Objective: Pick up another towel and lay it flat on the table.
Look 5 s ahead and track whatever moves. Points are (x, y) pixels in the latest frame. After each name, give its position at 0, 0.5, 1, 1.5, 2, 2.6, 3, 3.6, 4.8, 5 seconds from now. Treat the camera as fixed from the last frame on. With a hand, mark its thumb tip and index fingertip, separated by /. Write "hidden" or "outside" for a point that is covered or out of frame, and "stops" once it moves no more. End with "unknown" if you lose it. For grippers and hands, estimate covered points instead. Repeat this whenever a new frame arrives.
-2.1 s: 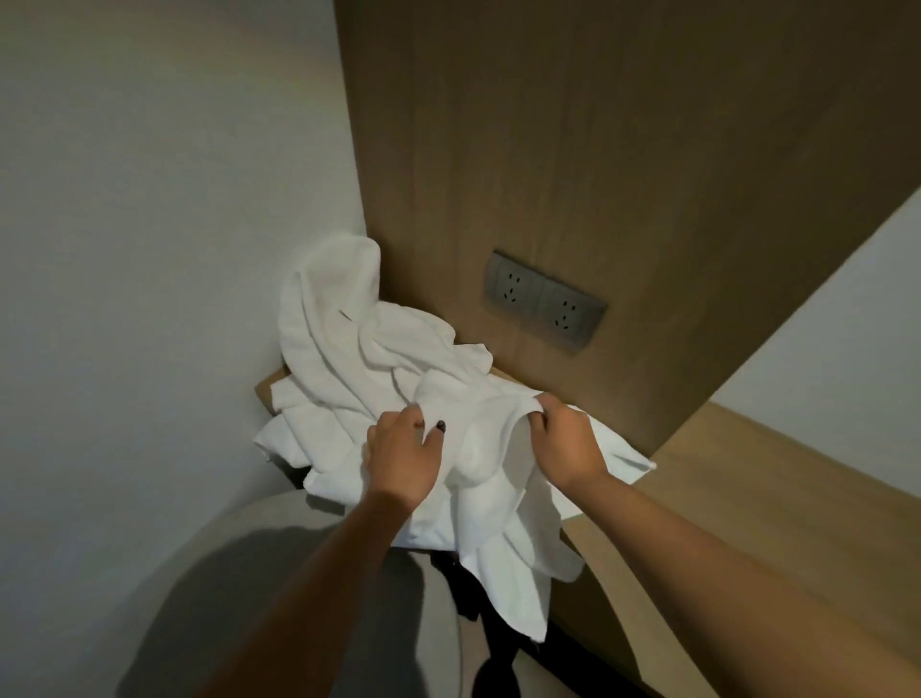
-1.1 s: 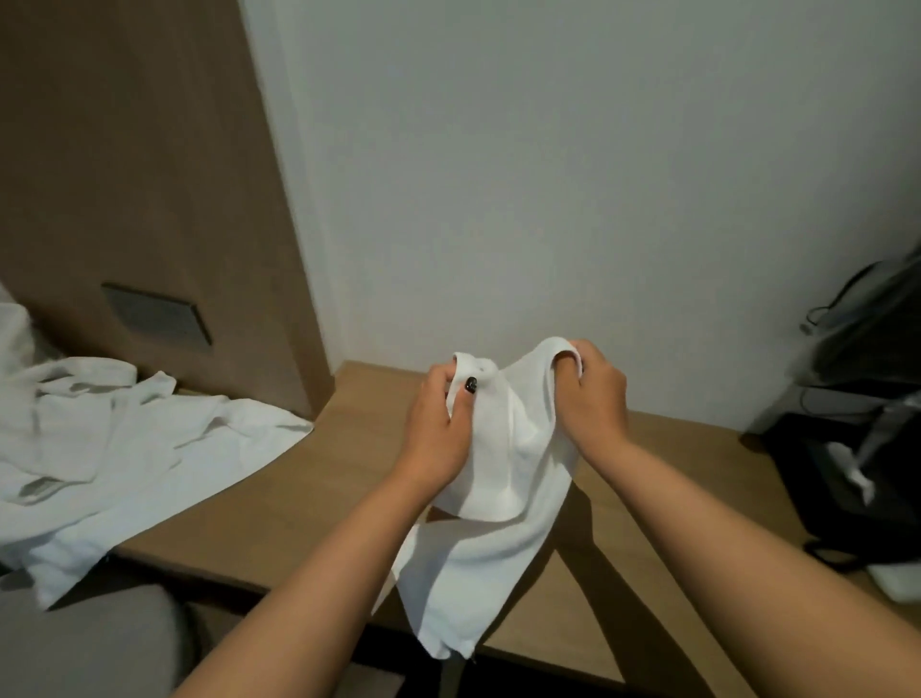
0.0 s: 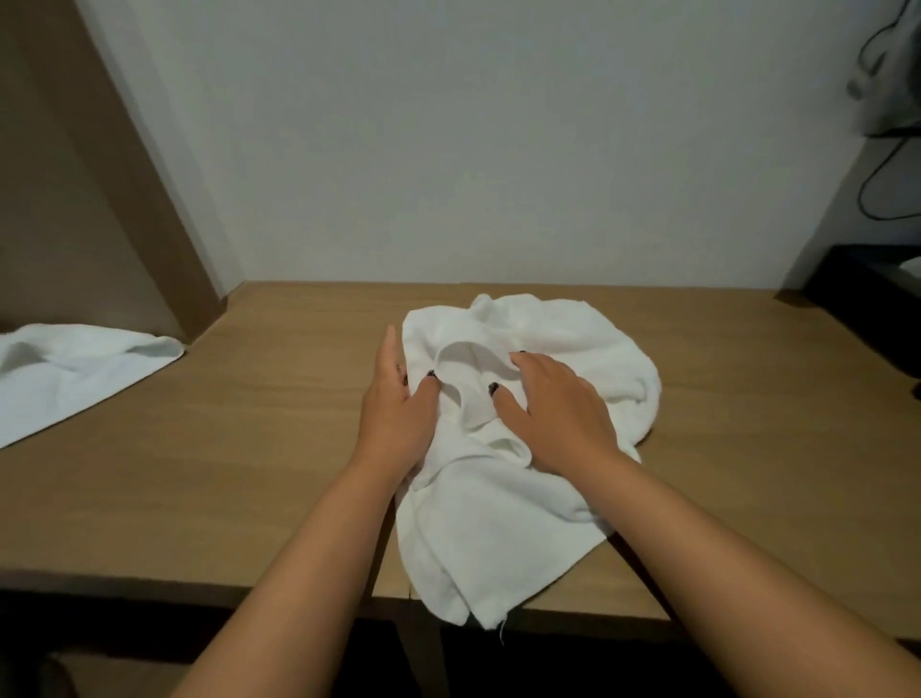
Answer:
white towel: (507, 439) (546, 529) (634, 673) (729, 617) (825, 473) (613, 487) (544, 472) (578, 454) (566, 429) (567, 425)
left hand: (433, 368)/(396, 318) (467, 485)/(454, 447) outside/(572, 607) (487, 518)/(486, 521) (400, 328)/(381, 379) (369, 248)/(341, 276) (371, 393)/(369, 343) (379, 423)/(338, 382) (351, 462)/(326, 395) (342, 453)/(326, 384)
right hand: (496, 380)/(511, 346) (520, 481)/(532, 423) (590, 595)/(579, 559) (691, 497)/(746, 451) (798, 150)/(899, 209) (635, 175)/(710, 193) (568, 290)/(587, 277) (413, 419)/(418, 378) (378, 432)/(399, 382) (375, 430)/(395, 385)

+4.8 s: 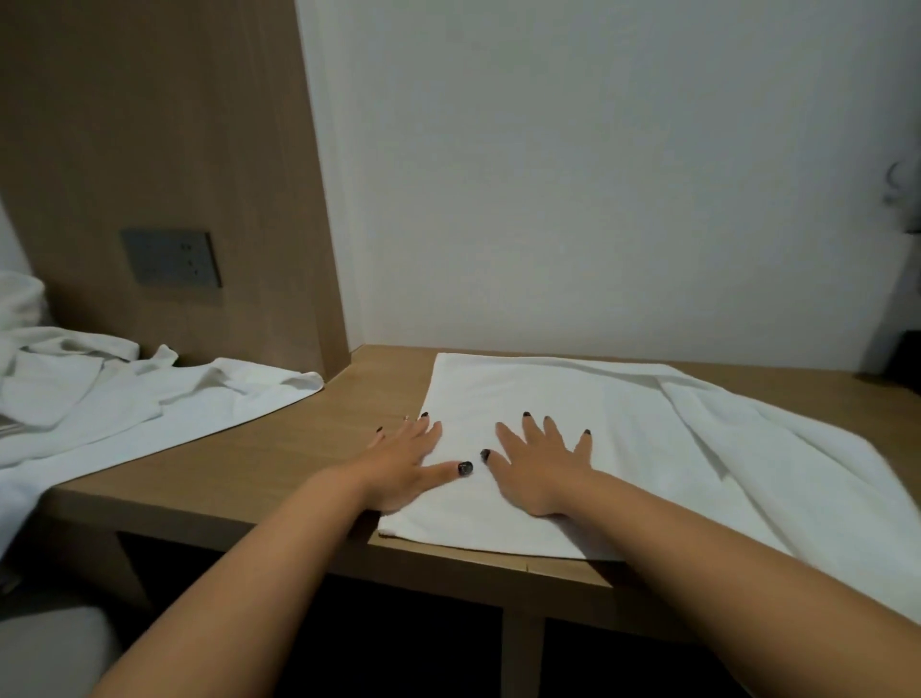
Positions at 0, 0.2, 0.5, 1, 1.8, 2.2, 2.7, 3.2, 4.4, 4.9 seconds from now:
white towel: (655, 458) (655, 452) (644, 460) (646, 457) (665, 454) (671, 467) (658, 453) (669, 453) (662, 459) (615, 466)
left hand: (468, 464)/(440, 420) (463, 454)/(450, 402) (577, 471)/(550, 427) (644, 497)/(587, 439) (605, 479)/(590, 433) (654, 418)/(631, 401) (682, 502)/(642, 442) (660, 494)/(633, 442) (658, 503)/(678, 480) outside/(859, 639)
right hand: (485, 449)/(499, 416) (483, 447)/(496, 418) (614, 477)/(608, 424) (798, 525)/(770, 476) (725, 500)/(674, 467) (779, 449)/(757, 415) (824, 371)/(809, 351) (744, 484)/(742, 444) (851, 528)/(882, 504) (808, 526)/(773, 493)

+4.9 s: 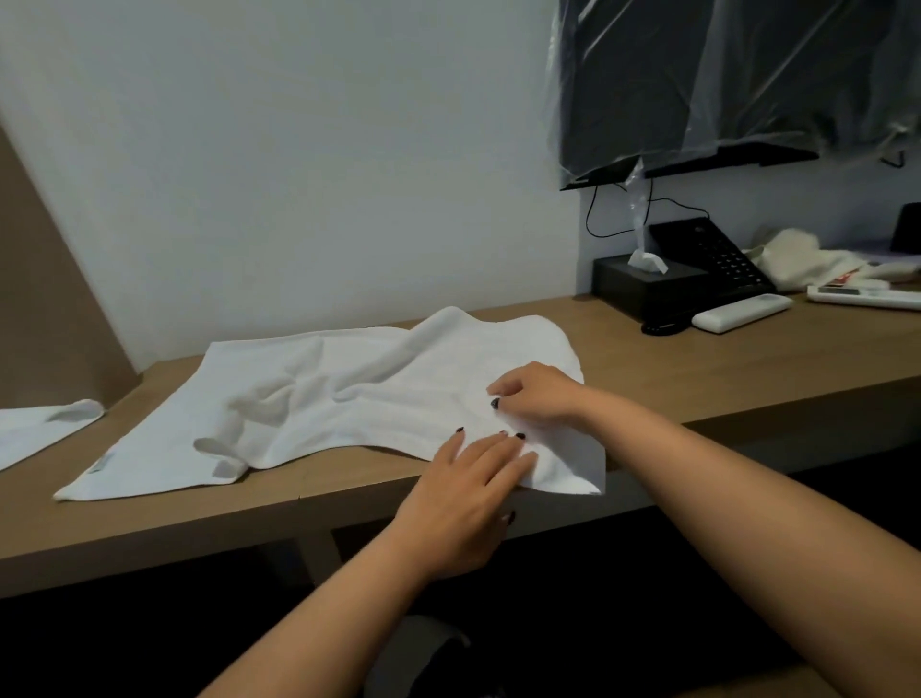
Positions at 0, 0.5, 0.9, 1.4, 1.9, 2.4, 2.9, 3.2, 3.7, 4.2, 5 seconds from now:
white towel: (367, 399) (337, 389) (298, 400) (304, 397) (342, 421) (375, 434) (376, 452) (396, 476) (404, 457) (390, 466) (386, 458)
left hand: (500, 525)/(522, 460) (344, 415)/(364, 388) (155, 427)/(166, 421) (163, 384)/(178, 384) (261, 416)/(275, 425) (210, 413)/(234, 429) (216, 427)/(230, 436) (238, 431)/(239, 445) (276, 427)/(259, 453) (262, 409)/(244, 437) (228, 383)/(231, 396)
right hand: (500, 402)/(487, 388) (487, 411)/(486, 403) (479, 391)/(473, 404) (453, 344)/(443, 351) (408, 336)/(422, 356) (410, 301)/(436, 319) (428, 375)/(448, 385) (465, 410)/(481, 419) (423, 331)/(425, 338) (437, 349)/(446, 363) (437, 347)/(445, 361)

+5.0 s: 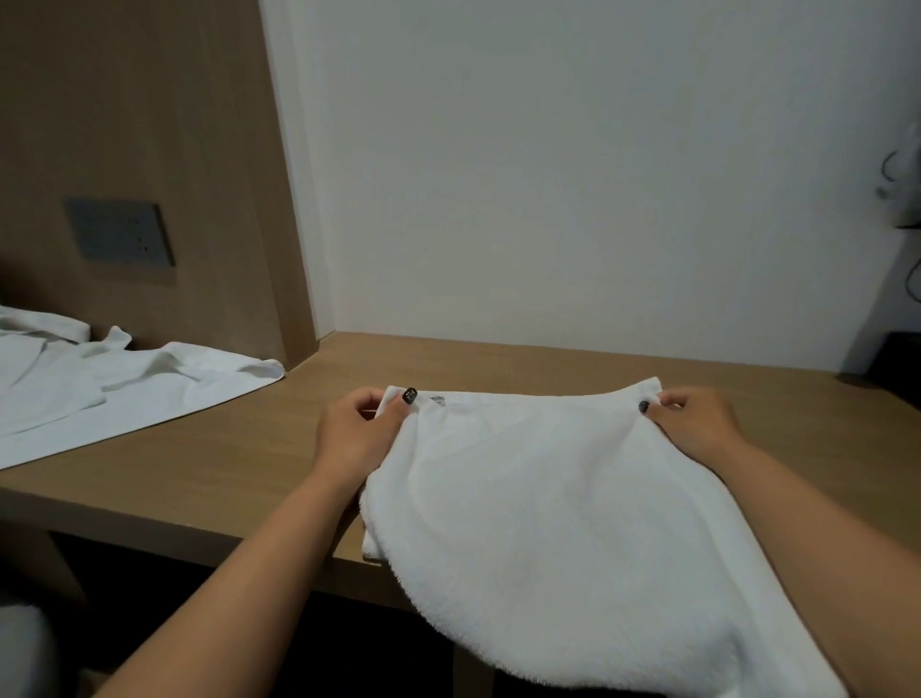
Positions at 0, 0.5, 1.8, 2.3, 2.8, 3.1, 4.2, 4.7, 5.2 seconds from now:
white towel: (561, 535) (580, 504) (668, 434) (578, 251) (567, 273) (605, 283) (589, 457) (602, 420) (606, 440)
left hand: (410, 391)/(409, 406) (386, 319)/(382, 329) (326, 45)/(319, 5) (374, 42)/(352, 24) (358, 144)/(345, 134) outside (435, 439)/(421, 397) (439, 435)/(406, 384) (432, 496)/(433, 452)
right hand: (645, 403)/(652, 424) (722, 285)/(732, 278) outside (838, 42)/outside (823, 138)/(844, 112) outside (534, 474)/(531, 460) (547, 423)/(543, 399) (538, 448)/(548, 418)

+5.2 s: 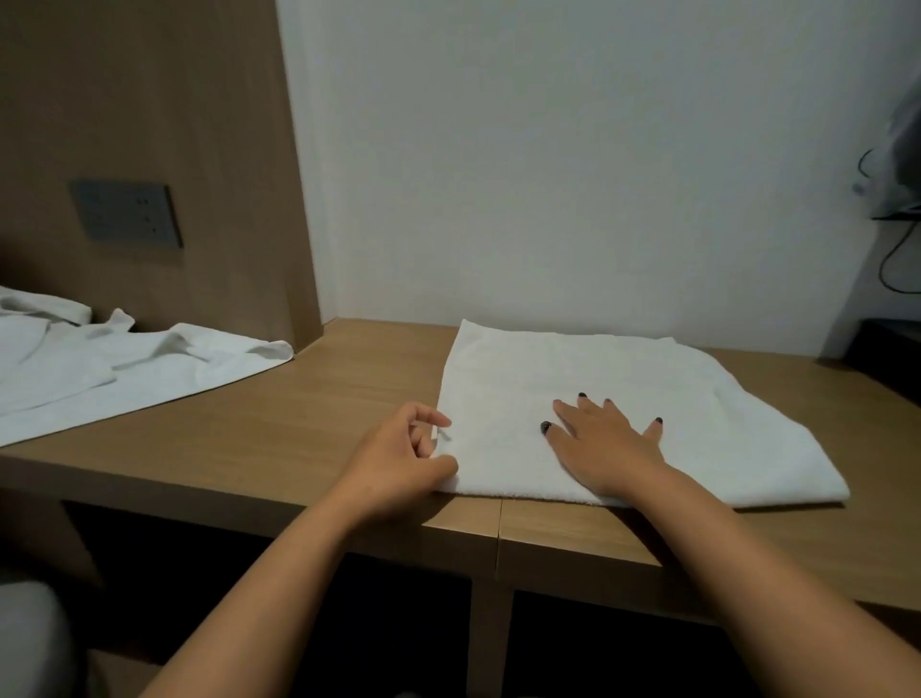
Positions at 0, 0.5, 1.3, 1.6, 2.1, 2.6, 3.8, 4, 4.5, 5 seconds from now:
white towel: (612, 410) (615, 425) (623, 433) (625, 429) (539, 411) (541, 402) (545, 410) (545, 409) (549, 410) (562, 416)
left hand: (450, 462)/(450, 422) (433, 477)/(434, 444) (407, 407)/(416, 390) (481, 384)/(489, 362) (488, 446)/(473, 444) (505, 441)/(477, 401) (517, 453)/(500, 417) (508, 461)/(481, 412) (504, 447)/(446, 406) (462, 456)/(444, 415)
right hand: (546, 420)/(553, 394) (459, 404)/(442, 412) (476, 385)/(493, 380) (526, 409)/(561, 387) (546, 401)/(539, 376) (614, 440)/(601, 408) (665, 492)/(657, 499) (681, 495)/(652, 473) (764, 488)/(737, 451) (768, 508)/(724, 480)

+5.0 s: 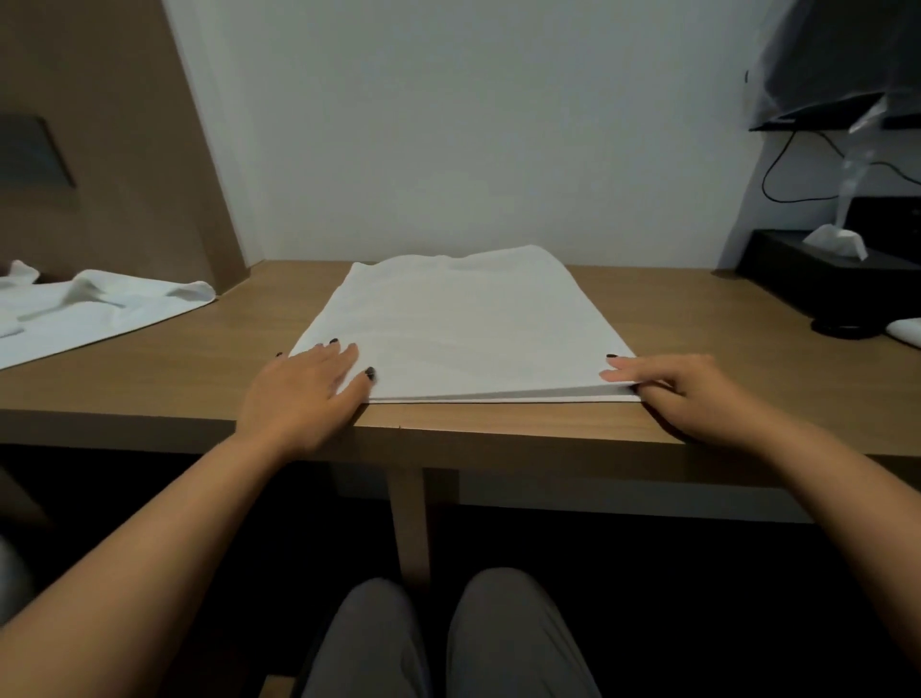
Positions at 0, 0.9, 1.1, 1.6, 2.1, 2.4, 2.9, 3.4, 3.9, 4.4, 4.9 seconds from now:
white towel: (460, 325) (466, 326) (462, 327) (472, 328) (466, 354) (455, 361) (450, 364) (474, 364) (457, 332) (442, 331) (452, 332)
left hand: (371, 367)/(358, 336) (296, 369)/(309, 323) (296, 368)/(321, 336) (324, 351)/(333, 318) (425, 385)/(386, 336) (362, 389)/(366, 341) (374, 376)/(323, 337) (341, 344)/(350, 321) (333, 326)/(347, 302) (371, 350)/(361, 318) (350, 358)/(337, 328)
right hand: (633, 388)/(597, 367) (407, 363)/(437, 325) (482, 361)/(511, 323) (555, 365)/(580, 332) (516, 389)/(535, 375) (513, 369)/(497, 345) (504, 378)/(493, 346) (439, 371)/(438, 352) (386, 344)/(398, 315) (430, 346)/(460, 314) (583, 324)/(585, 312)

